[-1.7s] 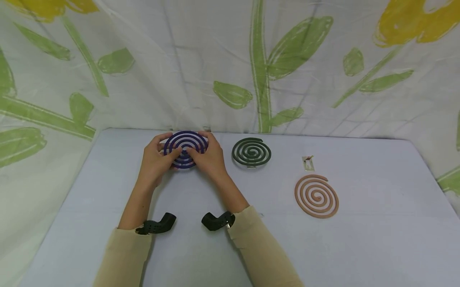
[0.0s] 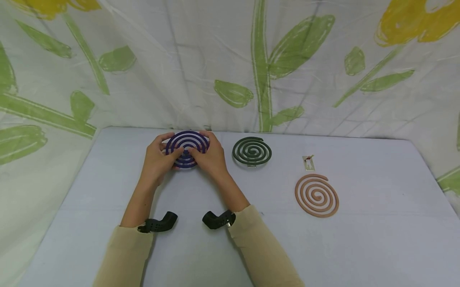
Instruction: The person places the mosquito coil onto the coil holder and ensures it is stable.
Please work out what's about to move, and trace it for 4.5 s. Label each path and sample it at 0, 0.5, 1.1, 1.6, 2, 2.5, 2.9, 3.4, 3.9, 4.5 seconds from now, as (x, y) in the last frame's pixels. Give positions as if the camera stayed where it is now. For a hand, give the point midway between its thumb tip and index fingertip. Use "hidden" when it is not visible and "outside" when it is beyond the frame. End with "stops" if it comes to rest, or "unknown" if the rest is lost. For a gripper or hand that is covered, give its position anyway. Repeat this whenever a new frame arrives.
left hand: (175, 140) (174, 140) (174, 143) (173, 143) (172, 142) (172, 143) (169, 139) (181, 148) (207, 175) (233, 188)
right hand: (192, 140) (192, 140) (192, 141) (192, 140) (192, 139) (197, 138) (193, 139) (202, 144) (243, 158) (287, 178)

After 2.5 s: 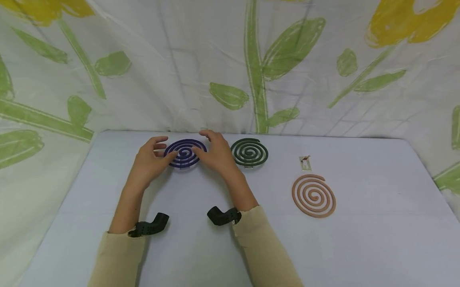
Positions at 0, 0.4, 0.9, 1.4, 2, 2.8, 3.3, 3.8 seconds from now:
left hand: (169, 145) (166, 142) (178, 150) (203, 177) (230, 189) (275, 199) (292, 191) (301, 193)
right hand: (193, 140) (189, 141) (198, 146) (239, 160) (283, 179) (324, 190) (325, 193) (326, 193)

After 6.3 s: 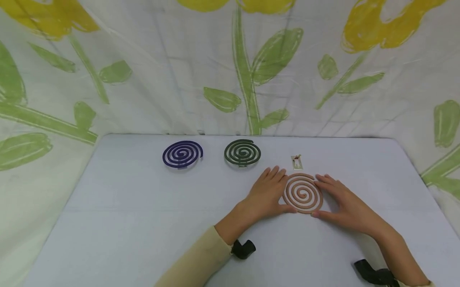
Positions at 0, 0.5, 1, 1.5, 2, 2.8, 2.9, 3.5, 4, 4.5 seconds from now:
tan mosquito coil: (303, 193) (302, 194) (301, 193) (302, 190) (301, 187) (302, 176) (301, 174) (301, 167) (302, 160) (302, 155)
left hand: (289, 193) (289, 193) (289, 193) (289, 191) (288, 188) (287, 175) (287, 173) (287, 166) (289, 158) (292, 153)
right hand: (311, 199) (311, 200) (309, 198) (310, 197) (310, 194) (311, 181) (311, 180) (311, 172) (312, 164) (311, 158)

